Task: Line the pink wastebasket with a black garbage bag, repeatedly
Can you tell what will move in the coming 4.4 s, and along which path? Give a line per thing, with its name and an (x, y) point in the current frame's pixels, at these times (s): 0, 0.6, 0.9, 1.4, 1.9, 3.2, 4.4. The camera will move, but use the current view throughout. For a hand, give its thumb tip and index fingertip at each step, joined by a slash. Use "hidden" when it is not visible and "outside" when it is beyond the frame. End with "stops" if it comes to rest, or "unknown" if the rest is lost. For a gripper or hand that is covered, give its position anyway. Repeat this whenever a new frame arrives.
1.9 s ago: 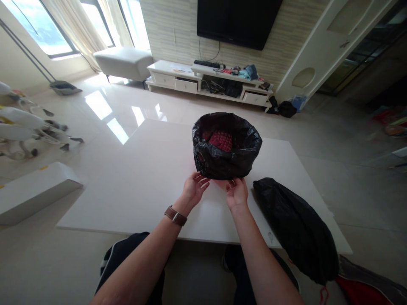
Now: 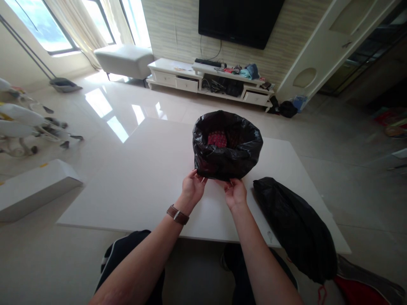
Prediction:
left hand: (199, 169)/(199, 168) (196, 166)/(197, 163) (199, 165)/(197, 157) (202, 167)/(203, 161) (202, 167)/(204, 163) (197, 165)/(197, 158) (196, 163)/(197, 157)
right hand: (229, 180)/(233, 176) (235, 178)/(240, 175) (240, 176)/(249, 170) (235, 175)/(236, 171) (232, 176)/(235, 171) (230, 172)/(231, 166) (230, 172)/(233, 162)

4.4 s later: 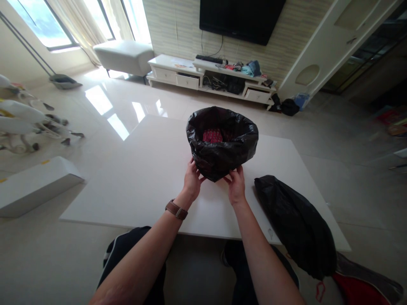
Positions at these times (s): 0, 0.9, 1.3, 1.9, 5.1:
pink wastebasket: (217, 141) (218, 149) (218, 152) (217, 156) outside
black garbage bag: (222, 157) (223, 166) (222, 171) (221, 175) outside
left hand: (197, 160)/(198, 154) (189, 162)/(189, 157) (187, 162)/(189, 157) unknown
right hand: (231, 170)/(234, 160) (250, 174)/(247, 172) (250, 174)/(245, 165) (258, 177)/(249, 172) outside

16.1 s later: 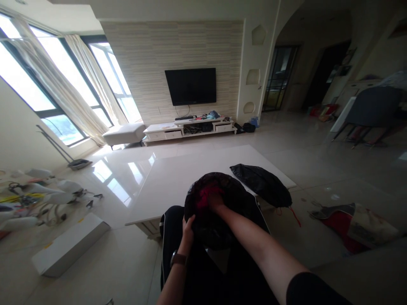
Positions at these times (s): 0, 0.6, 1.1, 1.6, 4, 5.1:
pink wastebasket: (209, 203) (210, 202) (209, 203) (213, 200) (204, 197) (209, 200)
black garbage bag: (211, 224) (212, 223) (216, 223) (216, 219) (206, 214) (212, 217)
left hand: (195, 214)/(193, 210) (195, 214)/(192, 209) (194, 214)/(193, 209) (194, 214)/(193, 209) (196, 218)/(195, 213) (213, 228)/(200, 223)

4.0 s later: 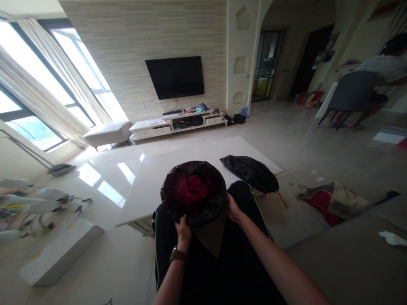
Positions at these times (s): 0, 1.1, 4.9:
pink wastebasket: (193, 191) (198, 193) (198, 201)
left hand: (186, 212)/(185, 207) (203, 220)/(191, 216) unknown
right hand: (225, 192)/(217, 196) (223, 200)/(220, 198) (224, 201)/(222, 197)

